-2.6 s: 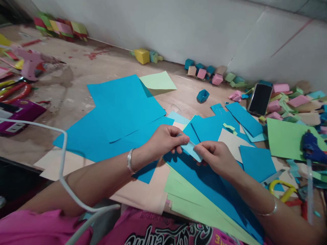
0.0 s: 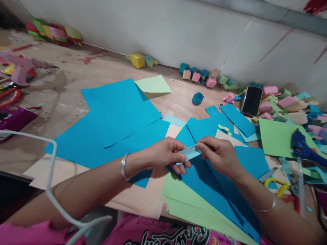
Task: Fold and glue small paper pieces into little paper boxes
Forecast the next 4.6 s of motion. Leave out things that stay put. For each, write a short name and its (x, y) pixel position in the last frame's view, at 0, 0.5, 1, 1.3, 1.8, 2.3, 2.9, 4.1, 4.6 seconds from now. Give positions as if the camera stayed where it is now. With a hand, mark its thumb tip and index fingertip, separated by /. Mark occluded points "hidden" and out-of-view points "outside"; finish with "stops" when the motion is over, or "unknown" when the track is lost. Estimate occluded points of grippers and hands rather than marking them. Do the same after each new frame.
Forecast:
small light blue folded paper: (190, 153) (190, 154) (189, 155) (189, 157) (188, 154) (188, 147) (187, 146) (187, 144) (190, 146)
left hand: (194, 161)/(192, 164) (194, 163)/(192, 166) (191, 165)/(195, 164) (191, 158)/(188, 167) (185, 156)/(191, 159) (177, 145)/(181, 149) (180, 155)/(176, 158) (185, 151)/(179, 153) (183, 150)/(183, 144)
right hand: (198, 145)/(197, 151) (193, 155)/(191, 152) (198, 152)/(191, 149) (192, 154)/(189, 160) (200, 152)/(197, 154) (197, 145)/(196, 143) (191, 152)/(196, 158) (194, 147)/(193, 147) (197, 145)/(197, 151)

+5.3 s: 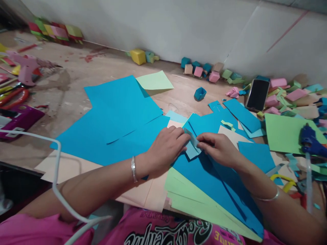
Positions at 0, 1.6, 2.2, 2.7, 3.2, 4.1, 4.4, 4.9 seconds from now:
small light blue folded paper: (192, 146) (191, 144) (189, 143) (187, 142) (189, 139) (188, 140) (191, 143) (192, 143)
left hand: (188, 149)/(186, 143) (187, 152)/(186, 138) (179, 133)/(180, 133) (171, 132)/(171, 137) (175, 141)/(175, 144) (176, 137)/(173, 130) (176, 137)/(172, 127) (169, 124)/(172, 119)

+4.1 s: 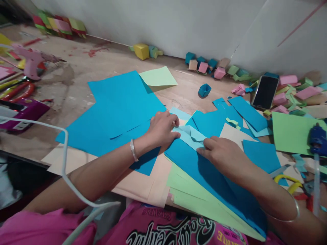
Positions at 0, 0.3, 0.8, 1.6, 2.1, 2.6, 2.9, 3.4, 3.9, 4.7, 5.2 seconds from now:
small light blue folded paper: (191, 137) (194, 140) (195, 140) (196, 143) (186, 149) (190, 143) (192, 142) (194, 143) (192, 144) (187, 147) (190, 152)
left hand: (179, 134)/(175, 126) (179, 134)/(175, 124) (172, 120)/(175, 115) (193, 138)/(193, 137) (186, 139)/(197, 143) (187, 145)/(189, 150) (185, 147)/(193, 151) (186, 148)/(193, 152) (179, 156)/(189, 151) (182, 141)/(182, 140) (182, 144)/(183, 142)
right hand: (206, 152)/(205, 155) (218, 165)/(213, 168) (220, 167)/(216, 173) (203, 141)/(197, 139) (198, 145)/(200, 148) (194, 143)/(198, 142) (198, 145)/(202, 141) (209, 141)/(211, 143) (209, 142)/(211, 145) (204, 143)/(203, 143) (202, 143)/(199, 147)

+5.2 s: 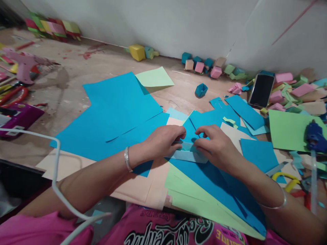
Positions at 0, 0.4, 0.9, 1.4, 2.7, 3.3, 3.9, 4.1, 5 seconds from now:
small light blue folded paper: (188, 152) (190, 143) (180, 130) (183, 134) (192, 153) (197, 152) (197, 147) (193, 148) (197, 164)
left hand: (180, 145)/(180, 143) (183, 136)/(181, 130) (188, 142)/(185, 128) (183, 142)/(191, 133) (189, 152)/(191, 150) (190, 143)/(192, 142) (195, 152)/(194, 141) (194, 153)/(192, 141) (194, 146)/(190, 144)
right hand: (199, 143)/(197, 147) (201, 143)/(198, 148) (195, 149)/(185, 144) (193, 149)/(186, 140) (197, 142)/(200, 136) (200, 137)/(201, 140) (200, 139)/(197, 131) (196, 143)/(195, 137) (199, 146)/(194, 145)

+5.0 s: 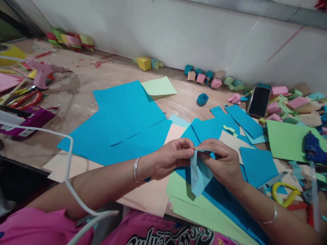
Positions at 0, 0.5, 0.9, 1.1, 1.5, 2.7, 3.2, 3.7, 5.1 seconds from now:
small light blue folded paper: (199, 170) (199, 167) (198, 170) (200, 170) (202, 168) (192, 178) (194, 177) (194, 178) (197, 150)
left hand: (196, 152)/(192, 151) (195, 149)/(192, 148) (196, 150)/(192, 149) (195, 148)/(191, 150) (193, 145)/(189, 148) (200, 153)/(195, 159) (198, 151)/(197, 156) (200, 157)/(200, 160) (200, 161)/(201, 148)
right hand: (201, 152)/(196, 151) (203, 150)/(203, 152) (202, 154)/(207, 156) (205, 153)/(204, 155) (209, 154)/(198, 151) (205, 155)/(201, 161) (204, 158)/(198, 161) (201, 162)/(199, 166) (193, 149)/(197, 157)

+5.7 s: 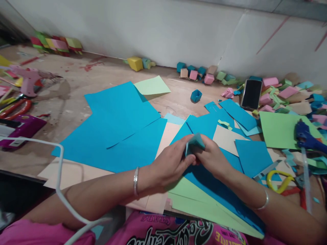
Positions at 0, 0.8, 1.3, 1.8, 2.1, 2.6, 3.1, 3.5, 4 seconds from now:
small light blue folded paper: (194, 144) (189, 138) (193, 143) (189, 147) (190, 145) (195, 143) (194, 144) (195, 148) (196, 149)
left hand: (195, 155)/(197, 142) (189, 148)/(193, 143) (190, 154)/(197, 141) (182, 149)/(190, 144) (187, 149)/(187, 146) (188, 150)/(193, 148) (190, 146)/(188, 139) (189, 143)/(195, 142) (189, 143)/(196, 142)
right hand: (190, 147)/(190, 147) (194, 145)/(190, 143) (196, 144)/(194, 142) (193, 150)/(187, 145) (197, 144)/(193, 144) (201, 144)/(195, 138) (196, 144)/(191, 143) (199, 146)/(192, 143) (202, 144)/(203, 148)

